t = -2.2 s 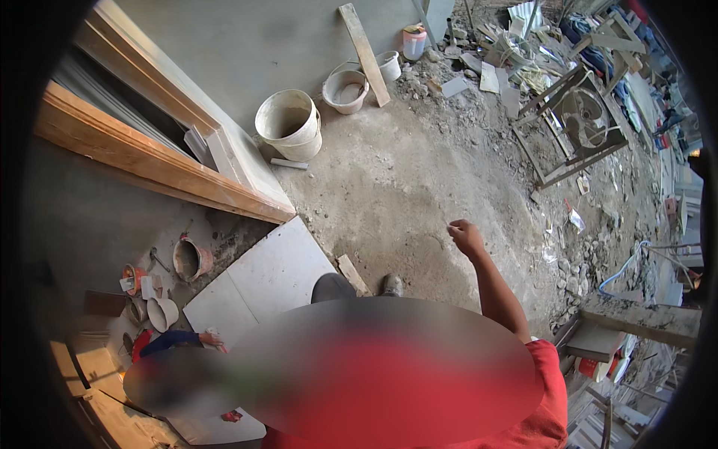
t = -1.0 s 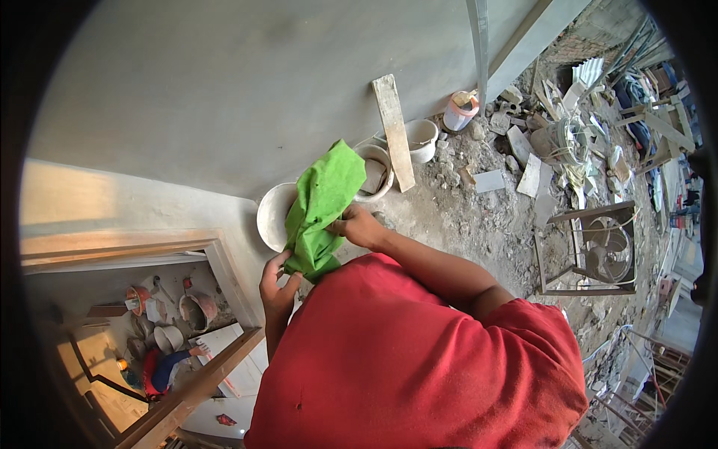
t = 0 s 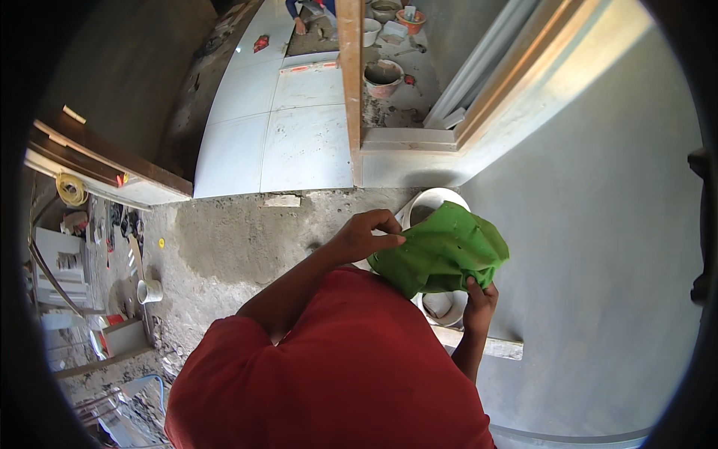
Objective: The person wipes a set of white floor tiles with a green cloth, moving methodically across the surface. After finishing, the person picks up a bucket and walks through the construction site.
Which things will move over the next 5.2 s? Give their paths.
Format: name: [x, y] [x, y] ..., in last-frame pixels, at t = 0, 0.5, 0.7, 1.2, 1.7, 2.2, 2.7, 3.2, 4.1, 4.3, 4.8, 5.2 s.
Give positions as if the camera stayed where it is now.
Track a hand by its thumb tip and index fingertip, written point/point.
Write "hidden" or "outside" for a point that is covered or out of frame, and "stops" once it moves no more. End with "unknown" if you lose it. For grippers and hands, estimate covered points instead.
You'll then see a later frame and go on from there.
green cloth with straps: [443, 249] [315, 187] [257, 174] [280, 153] [261, 162] [312, 157] [309, 164] [309, 169] [310, 173] stops
left hand: [400, 243]/[393, 236] [297, 182]/[295, 177] [283, 204]/[286, 193] [245, 181]/[249, 171] [255, 157]/[262, 157] [279, 175]/[274, 167] [280, 177]/[280, 158] [280, 177]/[281, 159] [296, 172]/[294, 155] [307, 177]/[307, 160] [302, 160]/[295, 147] [312, 205]/[324, 194]
right hand: [469, 278]/[469, 266] [383, 244]/[392, 228] [330, 233]/[342, 199] [291, 168]/[292, 156] [262, 168]/[266, 160] [312, 154]/[320, 148] [306, 166]/[312, 157] [308, 171]/[315, 161] stops

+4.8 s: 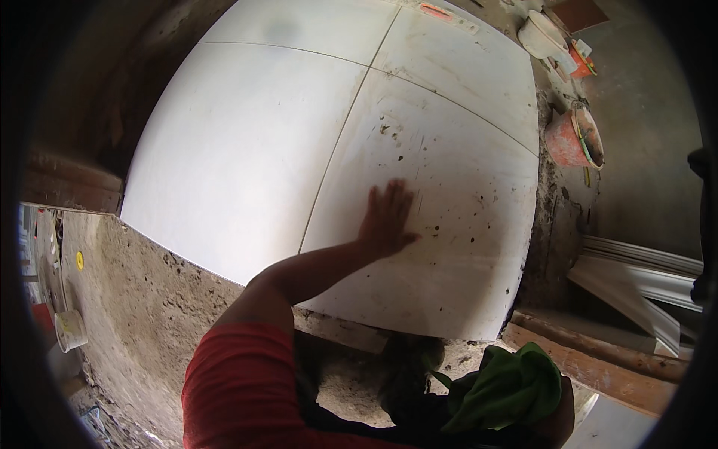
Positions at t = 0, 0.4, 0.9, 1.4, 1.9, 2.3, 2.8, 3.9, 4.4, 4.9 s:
green cloth with straps: [505, 388] [505, 393] [507, 396] [503, 401] [483, 416] [447, 395] [407, 281] [441, 205] [392, 214] [553, 229]
left hand: [420, 241]/[411, 197] [418, 367]/[445, 342] [416, 233]/[407, 192] [427, 285]/[436, 247] [426, 255]/[427, 217] [394, 346]/[408, 324] [361, 378]/[356, 325] [407, 370]/[407, 344] [404, 369]/[401, 343] [390, 373]/[383, 344]
right hand: [512, 398]/[527, 365] [513, 405]/[527, 372] [510, 407]/[525, 375] [511, 417]/[526, 386] [487, 425]/[506, 394] [462, 396]/[463, 351] [400, 268]/[410, 234] [405, 219]/[430, 183] [367, 241]/[373, 203] [552, 224]/[559, 226]

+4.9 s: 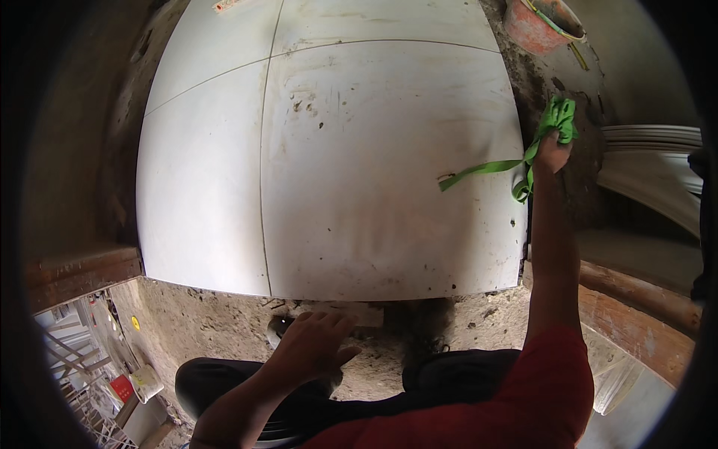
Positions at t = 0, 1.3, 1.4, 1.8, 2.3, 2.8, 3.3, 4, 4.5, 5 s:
green cloth with straps: [553, 129] [295, 165] [307, 140] [304, 130] [481, 93] [325, 78] [348, 64] [442, 54] [576, 108] [494, 97]
left hand: [360, 351]/[351, 321] [287, 274]/[272, 259] [284, 276]/[268, 262] [298, 288]/[282, 273] [320, 292]/[295, 262] [312, 307]/[287, 274] [300, 308]/[279, 283] [307, 321]/[283, 282] [314, 334]/[285, 290] [320, 341]/[283, 297]
right hand: [548, 124]/[560, 124] [330, 185]/[292, 154] [322, 167]/[285, 139] [282, 160]/[266, 130] [462, 87]/[476, 70] [327, 89]/[323, 60] [326, 74]/[325, 52] [440, 67]/[451, 45] [583, 102]/[588, 102] [504, 60]/[492, 57]

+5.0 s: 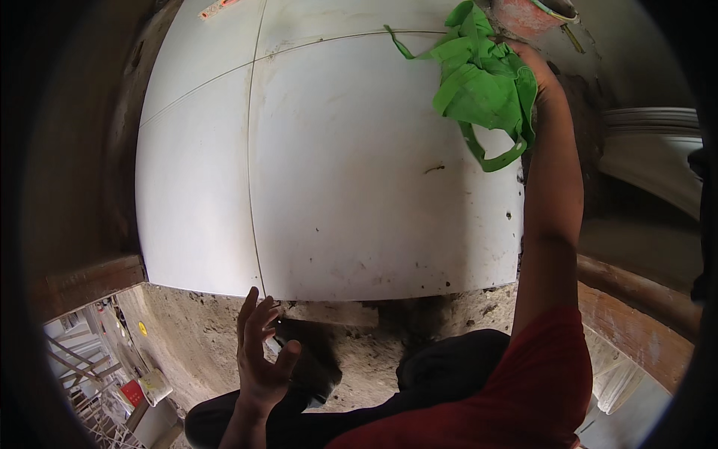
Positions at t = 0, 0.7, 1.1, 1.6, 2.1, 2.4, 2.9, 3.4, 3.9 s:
green cloth with straps: [482, 84] [410, 207] [419, 132] [511, 180] [460, 148] [486, 241] [484, 221] [443, 222] [385, 349]
left hand: [303, 344]/[268, 299] [317, 343]/[282, 290] [293, 364]/[258, 303] [286, 374]/[258, 298] [276, 380]/[246, 302] [274, 383]/[244, 302] [284, 391]/[250, 308] [292, 408]/[247, 322] [350, 398]/[328, 340]
right hand: [490, 44]/[478, 43] [398, 247]/[393, 225] [407, 136]/[399, 111] [491, 186]/[501, 165] [452, 146]/[458, 114] [472, 251]/[480, 225] [480, 227]/[493, 200] [432, 212]/[430, 174] [368, 347]/[347, 327]

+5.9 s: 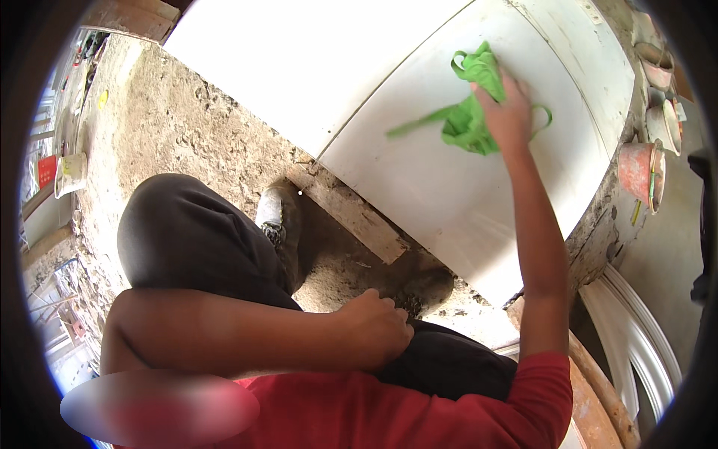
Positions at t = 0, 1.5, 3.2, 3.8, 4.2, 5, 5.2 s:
green cloth with straps: [477, 107] [403, 208] [505, 223] [553, 226] [505, 258] [502, 248] [495, 288]
left hand: [385, 346]/[388, 338] [372, 363]/[394, 325] [388, 325]/[409, 282] [392, 315]/[418, 271] [400, 311]/[431, 264] [392, 306]/[426, 259] [389, 301]/[428, 258]
right hand: [460, 104]/[478, 80] [401, 232]/[378, 206] [507, 222]/[529, 202] [543, 228]/[566, 223] [492, 260]/[522, 246] [488, 261]/[513, 243] [477, 291]/[504, 276]

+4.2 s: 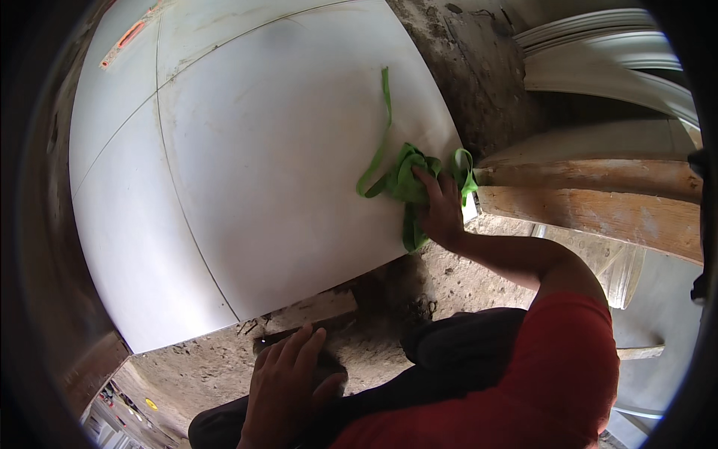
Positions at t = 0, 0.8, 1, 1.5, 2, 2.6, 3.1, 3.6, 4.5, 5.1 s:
green cloth with straps: [422, 185] [408, 184] [444, 217] [411, 193] [365, 312] [389, 295] [391, 298] [425, 150] [404, 138] [370, 116]
left hand: [337, 373]/[315, 328] [328, 377]/[307, 331] [327, 373]/[309, 327] [328, 363]/[310, 324] [436, 197]/[432, 163] [460, 172]/[457, 150] [459, 201]/[460, 163] [224, 241]/[227, 226] [257, 359]/[244, 359] [230, 372]/[247, 351]
right hand: [419, 198]/[416, 162] [417, 203]/[407, 171] [439, 234]/[432, 204] [405, 210]/[397, 178] [378, 322]/[351, 297] [398, 310]/[376, 283] [415, 308]/[380, 278] [424, 175]/[418, 143] [391, 150]/[392, 114] [370, 135]/[350, 106]

